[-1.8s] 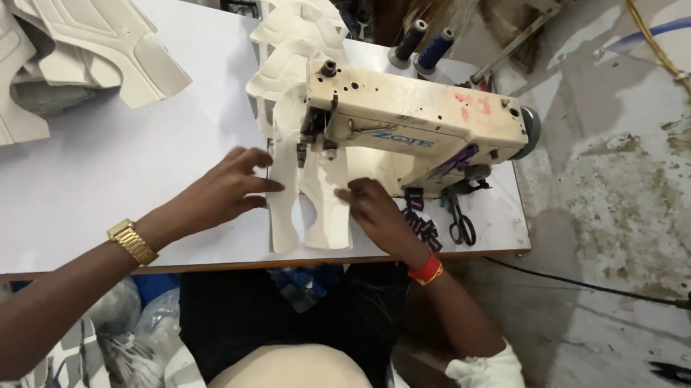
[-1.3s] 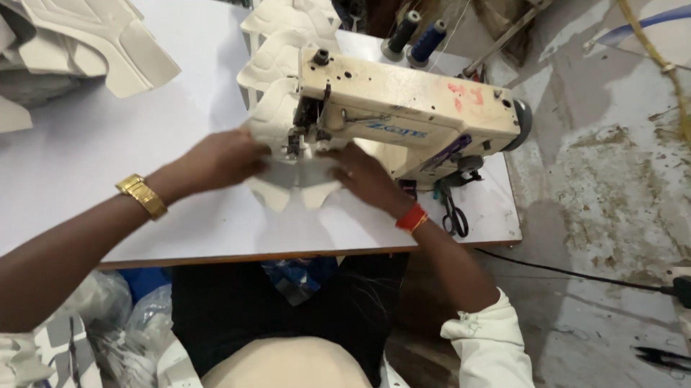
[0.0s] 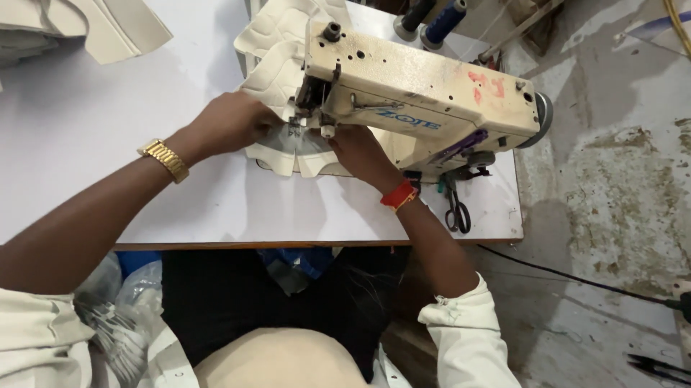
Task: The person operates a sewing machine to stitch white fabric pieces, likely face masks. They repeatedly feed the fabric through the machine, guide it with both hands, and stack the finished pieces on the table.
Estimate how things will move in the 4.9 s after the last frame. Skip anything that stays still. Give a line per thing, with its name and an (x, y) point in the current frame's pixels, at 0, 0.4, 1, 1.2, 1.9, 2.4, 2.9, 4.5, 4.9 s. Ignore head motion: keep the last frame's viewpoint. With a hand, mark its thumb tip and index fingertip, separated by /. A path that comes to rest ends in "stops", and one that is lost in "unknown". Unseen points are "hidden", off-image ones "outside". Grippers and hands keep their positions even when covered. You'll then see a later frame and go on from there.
white fabric shoe upper: (285, 110) (287, 107) (283, 98) (280, 94) (280, 78) (272, 63) (238, 54) stops
white fabric shoe upper: (103, 16) (103, 16) (103, 16) (103, 16) (103, 16) (103, 16) (103, 16) outside (259, 96)
left hand: (268, 131)/(277, 129) (266, 129)/(278, 126) (268, 114)/(277, 110) (270, 106)/(276, 102) (269, 88)/(272, 81) (257, 71)/(262, 48) outside outside (252, 43)/(248, 10)
right hand: (330, 142)/(340, 143) (328, 140)/(341, 143) (335, 133)/(342, 139) (337, 132)/(342, 134) (340, 127)/(342, 117) (334, 130)/(337, 105) (318, 181)/(337, 139) (321, 177)/(336, 141) (329, 140)/(337, 119)

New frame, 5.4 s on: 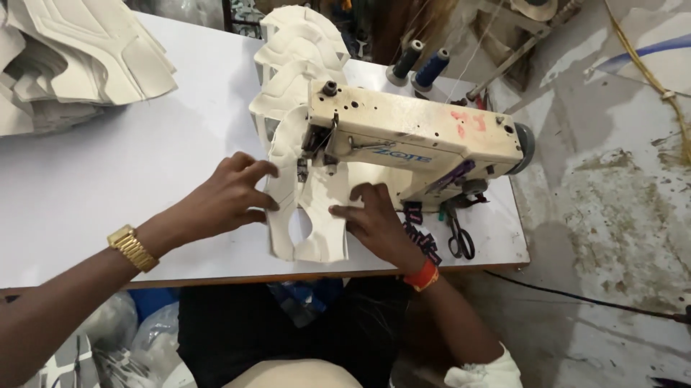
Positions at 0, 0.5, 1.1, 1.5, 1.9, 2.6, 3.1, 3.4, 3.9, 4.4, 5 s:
white fabric shoe upper: (302, 189) (296, 165) (295, 160) (292, 156) (289, 152) (287, 144) (284, 131) (282, 125) (282, 119) (272, 95) (272, 95)
white fabric shoe upper: (92, 43) (92, 43) (92, 43) (92, 43) (92, 43) (92, 43) (92, 43) (92, 43) (92, 43) (92, 43) outside
left hand: (261, 221)/(278, 205) (269, 187)/(276, 177) (274, 182)/(282, 174) (274, 179)/(283, 173) (273, 169)/(278, 167) (272, 157)/(280, 153) (273, 143)/(276, 133) (272, 137)/(275, 127) (275, 128)/(277, 120) outside outside
right hand: (348, 225)/(334, 210) (333, 189)/(320, 171) (333, 190)/(314, 178) (333, 184)/(312, 175) (336, 178)/(306, 169) (336, 174)/(342, 171) (340, 170)/(343, 165) (336, 168)/(341, 156) (331, 153)/(333, 147) (337, 201)/(347, 166) (334, 201)/(345, 166)

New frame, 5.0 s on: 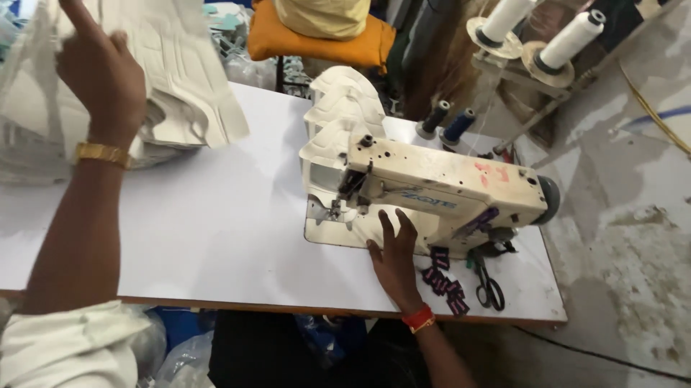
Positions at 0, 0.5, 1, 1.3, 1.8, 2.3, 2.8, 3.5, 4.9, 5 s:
white fabric shoe upper: (162, 59) (323, 130) (333, 225) (343, 229) (337, 211) (335, 207) (329, 202) (329, 198) (333, 176) (335, 177)
left hand: (115, 35)/outside (308, 120)/(308, 114) (294, 207)/(311, 197) (308, 258)/(314, 247) (316, 229)/(329, 213) (318, 225)/(325, 219) (314, 223)/(322, 216) (315, 212)/(320, 208) (320, 186)/(324, 179) (321, 181)/(324, 175)
right hand: (370, 244)/(381, 212) (382, 211)/(407, 191) (395, 275)/(380, 244) (381, 270)/(369, 254) (375, 233)/(367, 218) (365, 234)/(354, 225) (364, 230)/(345, 222) (362, 223)/(373, 222) (372, 207)/(371, 197) (370, 216)/(371, 198)

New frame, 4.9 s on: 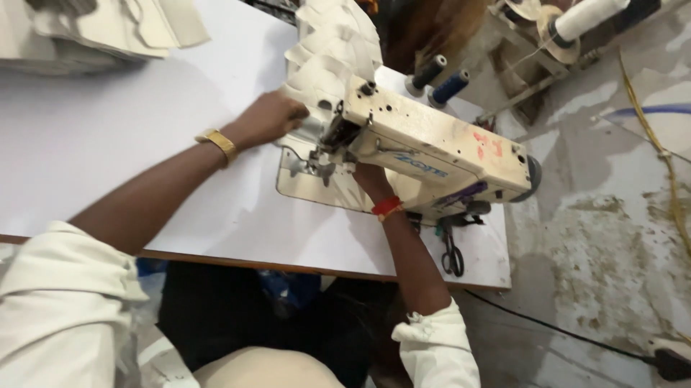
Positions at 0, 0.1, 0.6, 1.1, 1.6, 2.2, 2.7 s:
white fabric shoe upper: (315, 116) (318, 117) (321, 100) stops
white fabric shoe upper: (124, 16) (124, 16) (124, 16) outside outside (320, 182) (310, 167)
left hand: (300, 125)/(306, 118) (302, 119)/(306, 113) outside outside outside (278, 189)/(306, 182) (299, 195)/(302, 189)
right hand: (349, 157)/(350, 146) (347, 167)/(350, 147) (347, 196)/(366, 163) (346, 196)/(364, 165) (368, 173)/(404, 154) (373, 234)/(359, 214) (345, 206)/(337, 189)

